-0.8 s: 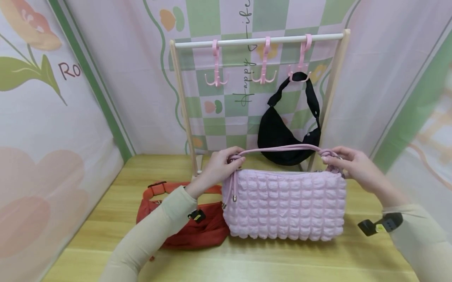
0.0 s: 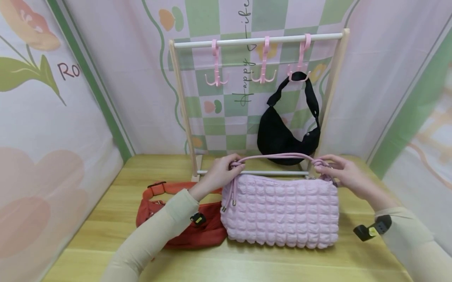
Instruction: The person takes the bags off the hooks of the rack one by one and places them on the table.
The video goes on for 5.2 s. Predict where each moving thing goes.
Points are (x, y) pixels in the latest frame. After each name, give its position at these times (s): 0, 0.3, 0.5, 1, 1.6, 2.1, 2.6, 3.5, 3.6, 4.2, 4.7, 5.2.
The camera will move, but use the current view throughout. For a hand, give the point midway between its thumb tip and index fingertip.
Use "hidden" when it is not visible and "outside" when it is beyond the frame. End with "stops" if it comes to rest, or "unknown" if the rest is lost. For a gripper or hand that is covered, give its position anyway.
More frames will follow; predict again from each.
pink quilted handbag: (280, 211) (279, 212) (279, 213) (279, 216) (279, 217) (279, 220) (279, 222) stops
left hand: (254, 165) (253, 168) (254, 169) (253, 173) (251, 174) (251, 177) (252, 178) (252, 181) stops
right hand: (326, 165) (324, 166) (324, 167) (323, 170) (322, 173) (321, 177) (320, 181) (318, 186) (317, 186) (315, 191) stops

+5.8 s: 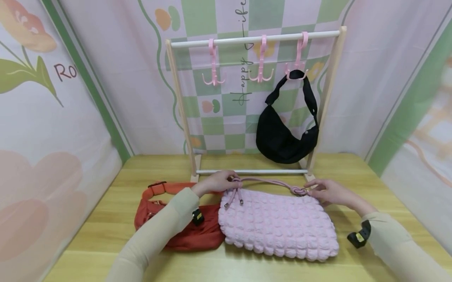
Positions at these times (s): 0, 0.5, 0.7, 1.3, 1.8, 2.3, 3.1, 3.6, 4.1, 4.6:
left hand: (251, 183) (251, 182) (250, 181) (246, 180) (246, 175) (250, 161) (254, 139) (257, 130) (260, 120) (263, 113)
right hand: (316, 191) (318, 188) (318, 187) (321, 184) (322, 176) (324, 167) (329, 142) (329, 129) (329, 116) (330, 108)

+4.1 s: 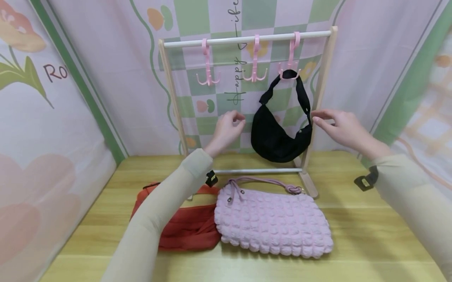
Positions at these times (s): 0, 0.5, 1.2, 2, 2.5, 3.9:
left hand: (254, 120) (257, 112) (260, 106) (264, 103) (266, 101) unknown
right hand: (322, 115) (323, 107) (325, 92) (327, 68) (326, 55) unknown

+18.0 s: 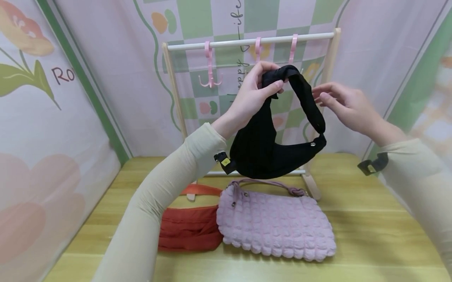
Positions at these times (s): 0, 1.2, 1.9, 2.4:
black crescent shoulder bag: (266, 155) (266, 161) (273, 164) (275, 166)
left hand: (291, 76) (274, 87) (270, 96) (268, 104)
right hand: (326, 94) (318, 119) (328, 119) (331, 118)

